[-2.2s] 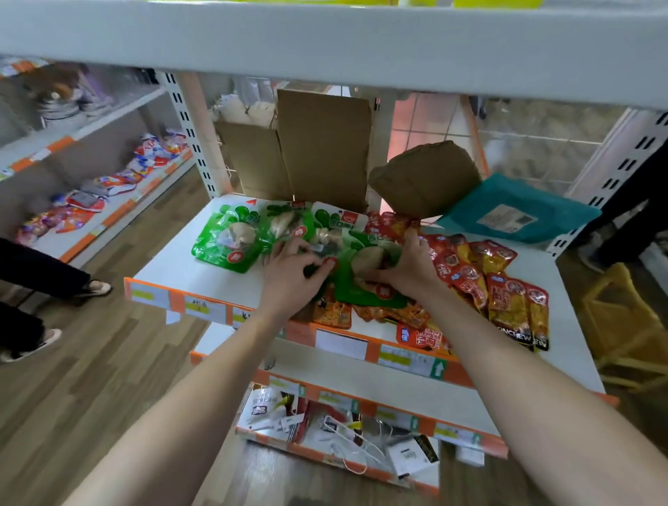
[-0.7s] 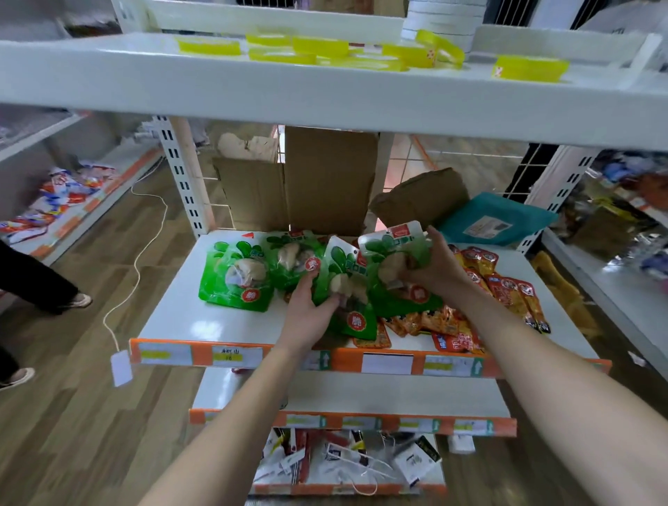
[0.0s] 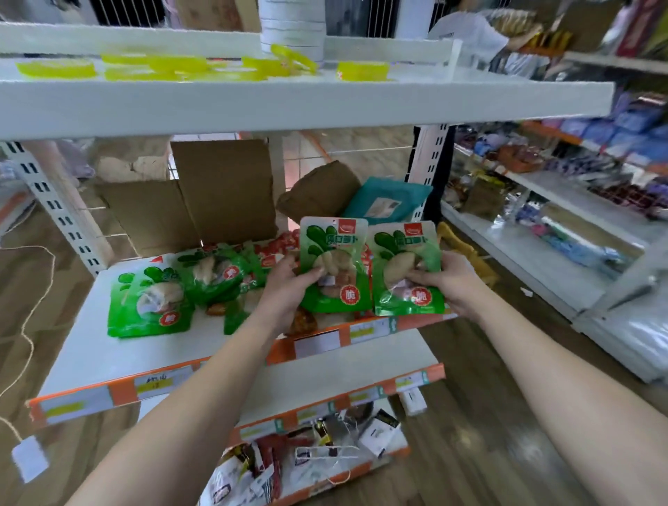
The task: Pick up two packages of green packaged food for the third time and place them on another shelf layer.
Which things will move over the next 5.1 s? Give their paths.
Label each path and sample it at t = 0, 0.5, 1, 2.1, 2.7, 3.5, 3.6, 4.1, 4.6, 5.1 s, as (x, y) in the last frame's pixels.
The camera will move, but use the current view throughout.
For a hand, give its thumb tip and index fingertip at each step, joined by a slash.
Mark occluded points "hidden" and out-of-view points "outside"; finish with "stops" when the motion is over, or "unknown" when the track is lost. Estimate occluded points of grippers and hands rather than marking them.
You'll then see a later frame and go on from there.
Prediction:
green snack pouch: (406, 269) (624, 335) outside outside outside outside outside outside outside outside
green snack pouch: (334, 265) (530, 301) outside outside outside outside outside outside outside outside
left hand: (325, 270)/(318, 258) (523, 305)/(519, 287) outside outside outside outside outside outside outside outside
right hand: (405, 278)/(409, 264) (621, 350)/(624, 332) outside outside outside outside outside outside outside outside

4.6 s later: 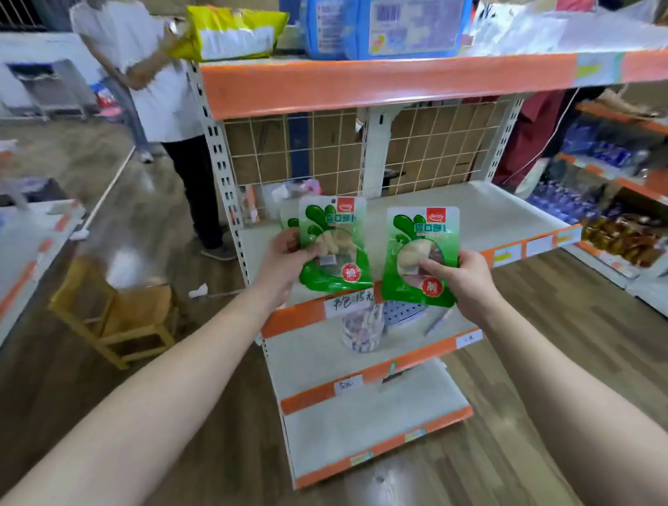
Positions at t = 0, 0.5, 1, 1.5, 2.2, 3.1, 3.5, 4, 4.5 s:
green snack pouch: (421, 256) (383, 223) (384, 230) (393, 219) (360, 226) (330, 255) stops
green snack pouch: (334, 244) (317, 245) (319, 252) (325, 260) (316, 258) (309, 222) stops
left hand: (323, 249)/(317, 236) (308, 247)/(300, 239) (313, 252)/(289, 239) (309, 258)/(287, 249) (291, 236)/(288, 233) (284, 235)/(284, 231) (312, 253)/(294, 251) (315, 259)/(303, 254) (285, 271)/(267, 260)
right hand: (423, 266)/(424, 255) (382, 229)/(388, 221) (383, 233)/(387, 224) (390, 223)/(396, 215) (360, 232)/(363, 223) (339, 268)/(348, 247) (339, 250)/(349, 255) (343, 260)/(351, 261) (351, 249)/(354, 236)

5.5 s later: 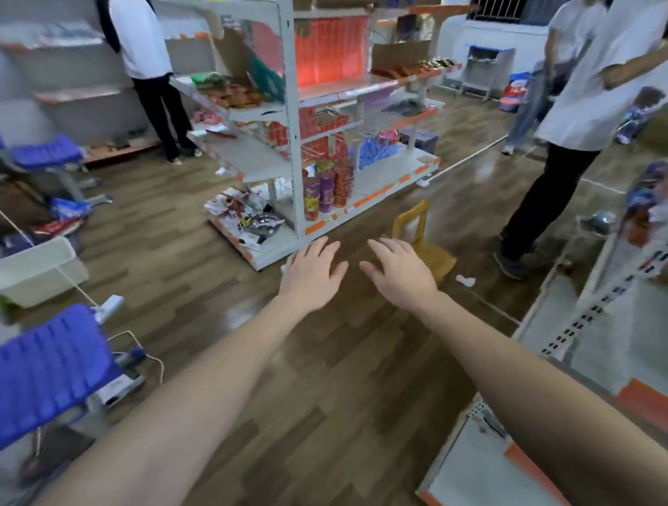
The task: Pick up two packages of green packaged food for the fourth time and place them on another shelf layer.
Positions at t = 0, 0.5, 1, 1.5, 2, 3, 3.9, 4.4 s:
left hand: (345, 260)/(337, 242) (260, 213)/(252, 203) (226, 167)/(219, 160) (195, 130)/(192, 124) (187, 109)/(185, 104) (187, 80)/(190, 81) (218, 79)/(215, 79) (204, 80)/(208, 79)
right hand: (362, 260)/(371, 238) (275, 212)/(282, 200) (236, 166)/(243, 159) (203, 130)/(211, 126) (193, 105)/(201, 102) (205, 81)/(217, 81) (204, 84)/(227, 77) (205, 84)/(224, 82)

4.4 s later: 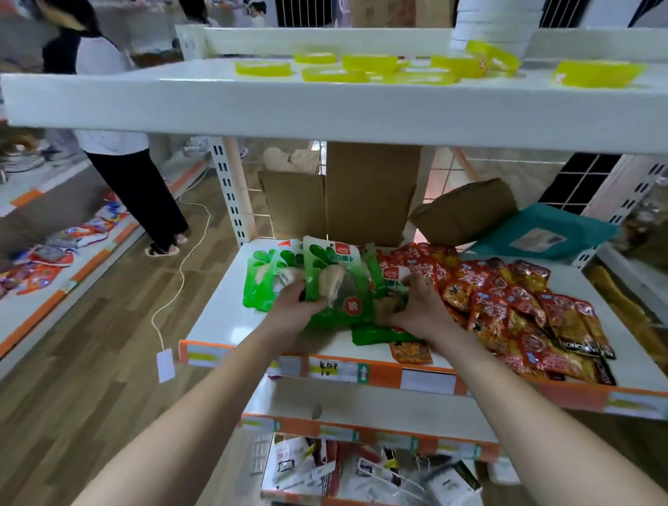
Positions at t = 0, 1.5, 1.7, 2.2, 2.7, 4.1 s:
green snack pouch: (337, 282) (349, 302) (350, 300) (456, 309) outside outside
green snack pouch: (384, 308) (416, 303) (419, 306) (551, 355) outside outside
left hand: (329, 303)/(327, 290) (338, 310)/(337, 292) (339, 310)/(337, 291) (432, 328)/(434, 301) outside outside
right hand: (374, 320)/(404, 282) (400, 320)/(424, 306) (410, 321)/(422, 304) (543, 375)/(551, 356) outside outside

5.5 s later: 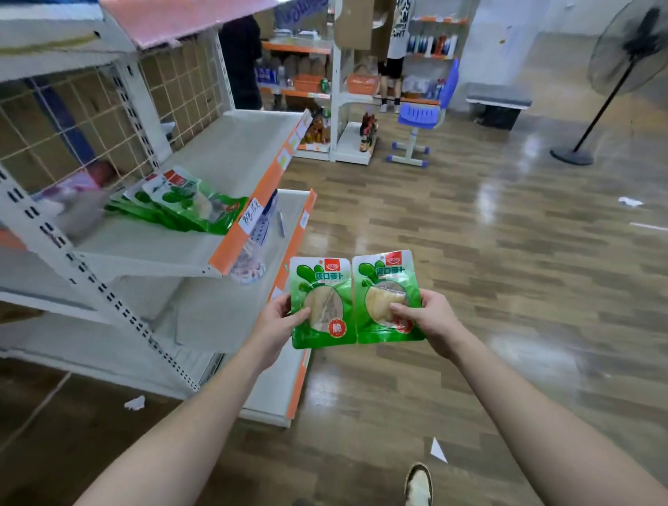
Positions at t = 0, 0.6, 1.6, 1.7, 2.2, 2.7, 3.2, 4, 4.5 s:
green snack pouch: (323, 302) (335, 191) (214, 145) (209, 150) (205, 155) (193, 164) (194, 158) (213, 157) (213, 157)
green snack pouch: (386, 297) (369, 181) (235, 123) (225, 127) (219, 135) (220, 134) (219, 133) (193, 162) (193, 166)
left hand: (309, 313)/(311, 297) (332, 203)/(328, 191) (211, 147)/(199, 147) (207, 149)/(188, 151) (222, 170)/(211, 157) (204, 178)/(189, 167) (207, 167)/(193, 163) (212, 188)/(202, 192) (214, 186)/(200, 190)
right hand: (389, 310)/(391, 299) (373, 191)/(369, 185) (239, 134)/(236, 126) (230, 137)/(223, 131) (221, 142)/(216, 139) (223, 140)/(217, 136) (223, 139)/(216, 136) (195, 169)/(193, 163) (203, 180)/(182, 168)

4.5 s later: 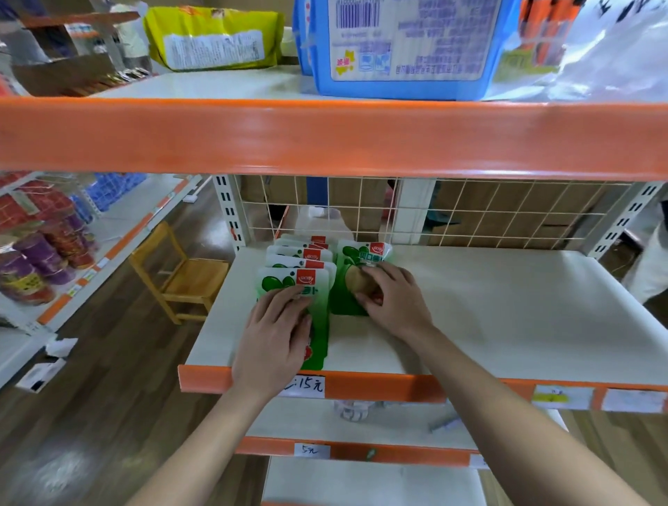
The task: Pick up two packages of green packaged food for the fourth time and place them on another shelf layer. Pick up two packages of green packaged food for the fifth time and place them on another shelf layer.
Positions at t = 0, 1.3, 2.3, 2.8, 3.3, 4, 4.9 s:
left hand: (304, 317)/(307, 304) (281, 335)/(273, 310) outside outside outside outside outside
right hand: (358, 295)/(366, 266) (334, 321)/(336, 285) outside outside outside outside outside

